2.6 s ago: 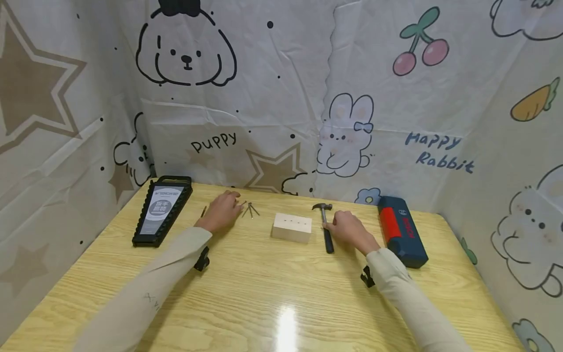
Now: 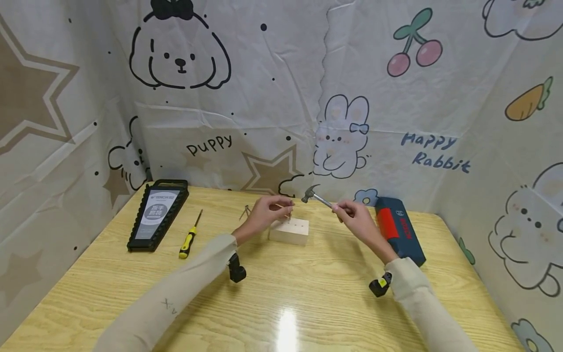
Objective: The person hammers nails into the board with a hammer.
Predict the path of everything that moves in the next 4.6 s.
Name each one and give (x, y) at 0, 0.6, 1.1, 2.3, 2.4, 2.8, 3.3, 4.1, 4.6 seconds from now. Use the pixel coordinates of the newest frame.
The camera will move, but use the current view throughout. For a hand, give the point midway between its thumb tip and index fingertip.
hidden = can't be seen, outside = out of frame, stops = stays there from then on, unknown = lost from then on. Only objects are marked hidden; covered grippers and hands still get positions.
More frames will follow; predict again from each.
claw hammer with black grip: (329, 205) (322, 208) (325, 204) (333, 207) (333, 207) (334, 207) (336, 202) (342, 195) (332, 208)
thin metal nail: (289, 214) (286, 214) (297, 214) (306, 215) stops
left hand: (292, 206) (286, 208) (297, 209) (306, 212) stops
right hand: (330, 210) (324, 212) (326, 208) (335, 210) (335, 210) (335, 211) (338, 206) (342, 201) (334, 213)

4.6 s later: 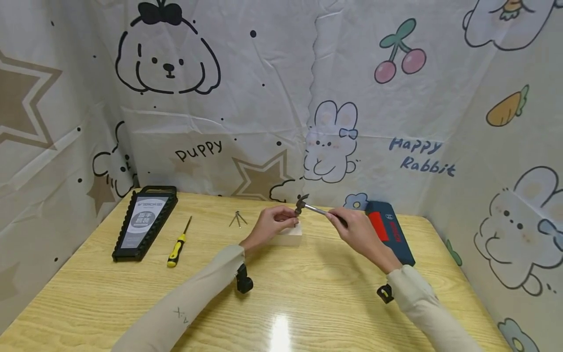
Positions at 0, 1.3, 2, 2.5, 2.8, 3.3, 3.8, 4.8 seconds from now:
claw hammer with black grip: (323, 212) (327, 206) (322, 216) (323, 212) (330, 203) (324, 209) (324, 213) (333, 203)
right hand: (325, 217) (330, 211) (325, 220) (325, 216) (331, 207) (327, 214) (326, 220) (333, 207)

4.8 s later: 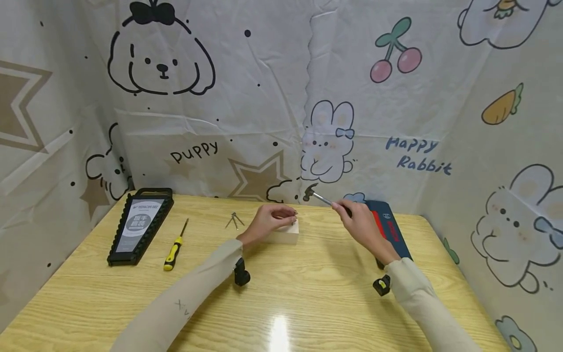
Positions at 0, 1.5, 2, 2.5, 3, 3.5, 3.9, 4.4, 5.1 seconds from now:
claw hammer with black grip: (330, 203) (325, 210) (324, 210) (325, 210) (321, 209) (319, 209) stops
thin metal nail: (235, 222) (235, 222) (234, 219) (234, 207) (267, 209) (283, 216) (285, 218) stops
left hand: (295, 215) (235, 214) (231, 221) (237, 203) (268, 203) (283, 212) (287, 212) stops
right hand: (330, 207) (325, 216) (324, 216) (324, 216) (321, 217) stops

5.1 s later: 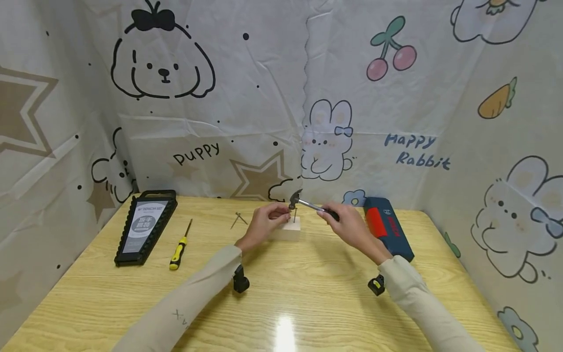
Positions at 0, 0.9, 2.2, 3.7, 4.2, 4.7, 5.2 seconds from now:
claw hammer with black grip: (317, 208) (315, 207) (321, 195) (312, 210) (315, 203) (312, 211) (312, 209)

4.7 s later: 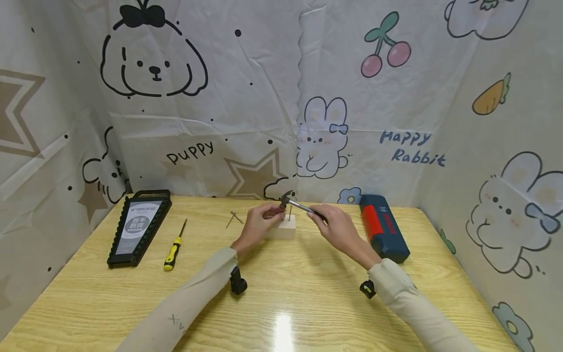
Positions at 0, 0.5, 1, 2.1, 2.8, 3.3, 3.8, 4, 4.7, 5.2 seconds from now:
claw hammer with black grip: (307, 209) (307, 208) (320, 185) (307, 206) (309, 206) (308, 207) (312, 205) stops
thin metal nail: (230, 221) (230, 221) (230, 221) (230, 221) (230, 221) (230, 221) (229, 220) (229, 220) (229, 219) (240, 207)
left hand: (285, 211) (285, 212) (285, 211) (284, 212) (284, 212) (284, 212) (259, 201) (244, 202) (233, 219) (243, 206)
right hand: (307, 212) (307, 211) (316, 193) (306, 208) (309, 213) (309, 212) (312, 210) stops

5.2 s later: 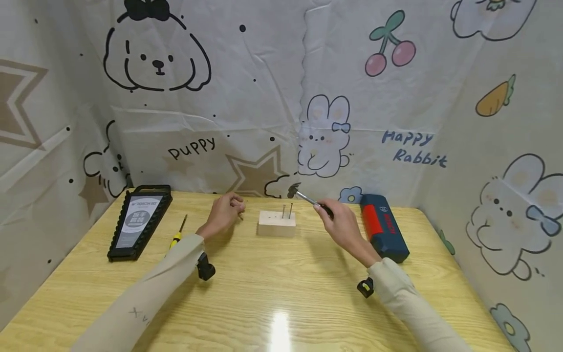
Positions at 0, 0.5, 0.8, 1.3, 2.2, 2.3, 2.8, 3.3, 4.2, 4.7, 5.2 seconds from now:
claw hammer with black grip: (313, 202) (311, 203) (307, 202) (305, 204) (305, 206) (304, 206) (302, 204) (302, 203) (303, 205) (301, 204) (308, 190)
thin metal nail: (241, 204) (268, 205) (275, 208) (276, 211) stops
left hand: (244, 203) (268, 200) (276, 201) (277, 203) (277, 204) stops
right hand: (313, 207) (310, 206) (307, 205) (306, 209) (306, 210) (305, 209) (303, 208) (304, 205) (303, 210) (302, 210) (307, 200)

